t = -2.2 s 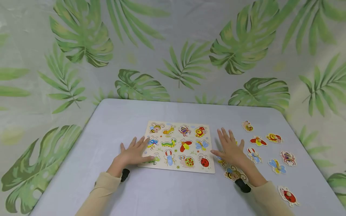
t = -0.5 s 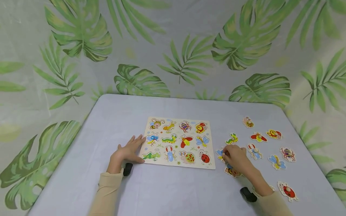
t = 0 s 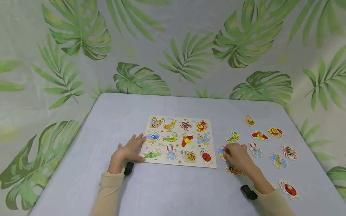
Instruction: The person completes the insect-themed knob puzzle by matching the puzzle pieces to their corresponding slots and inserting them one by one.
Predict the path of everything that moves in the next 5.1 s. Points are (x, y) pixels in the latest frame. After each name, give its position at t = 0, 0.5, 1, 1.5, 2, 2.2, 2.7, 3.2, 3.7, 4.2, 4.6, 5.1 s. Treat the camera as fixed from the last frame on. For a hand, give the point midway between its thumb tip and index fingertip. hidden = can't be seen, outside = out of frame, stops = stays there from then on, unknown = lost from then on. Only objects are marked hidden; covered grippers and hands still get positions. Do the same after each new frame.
blue-winged mosquito puzzle piece: (222, 152) (222, 150) (213, 145) (199, 145) (185, 144) (180, 143) (170, 143) (159, 141) (153, 140) stops
right hand: (225, 153) (225, 150) (216, 144) (203, 143) (189, 142) (184, 141) (175, 138) (164, 139) (159, 137) (157, 138) stops

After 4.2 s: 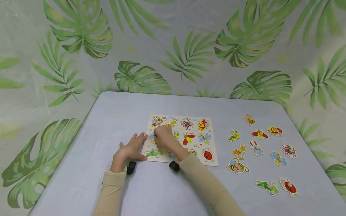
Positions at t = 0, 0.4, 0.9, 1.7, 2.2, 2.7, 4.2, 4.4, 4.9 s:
bee puzzle piece: (237, 167) (237, 167) (237, 167) (237, 167) (237, 167) (237, 167) (236, 165) (234, 164) (226, 156)
right hand: (159, 137) (158, 136) (158, 136) (170, 136) (188, 140) (209, 148) (237, 165) (236, 164) (228, 156)

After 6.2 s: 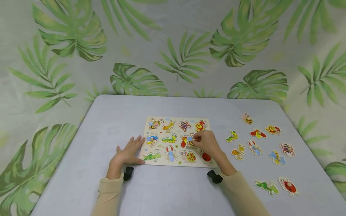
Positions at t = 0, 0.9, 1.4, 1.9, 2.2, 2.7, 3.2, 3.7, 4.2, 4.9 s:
bee puzzle piece: (192, 140) (175, 134) (167, 131) (157, 126) stops
right hand: (196, 141) (178, 134) (169, 130) (162, 126) (160, 126) (158, 125) (156, 124) (156, 124) (166, 123) (183, 123)

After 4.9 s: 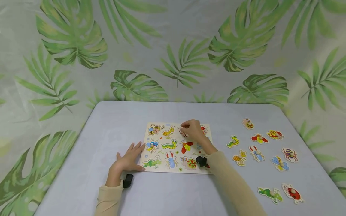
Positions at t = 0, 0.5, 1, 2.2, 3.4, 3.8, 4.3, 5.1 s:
green caterpillar puzzle piece: (233, 142) (233, 142) hidden (233, 143) (230, 141) (225, 141) (217, 143) (204, 146)
right hand: (183, 128) (199, 127) (215, 128) (235, 139) (234, 140) (229, 140) (222, 141) (209, 144)

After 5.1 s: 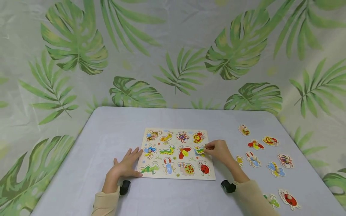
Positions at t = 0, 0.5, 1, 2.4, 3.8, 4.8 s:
green caterpillar puzzle piece: (201, 151) (193, 152) (187, 152) (169, 152) (165, 151) (166, 150)
right hand: (206, 149) (198, 151) (192, 151) (174, 151) (169, 151) (170, 150)

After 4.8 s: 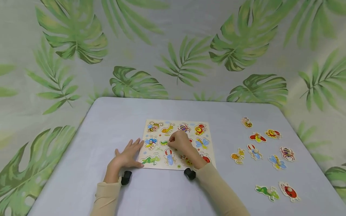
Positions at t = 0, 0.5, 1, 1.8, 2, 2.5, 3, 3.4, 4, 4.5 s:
orange ant puzzle piece: (238, 157) (238, 157) (238, 157) (238, 157) (238, 157) (238, 157) (237, 157) (237, 156) (231, 153) (224, 148)
right hand: (172, 143) (181, 142) (197, 143) (227, 146) (233, 147) (239, 153) (239, 155) (238, 155) (233, 151) (225, 146)

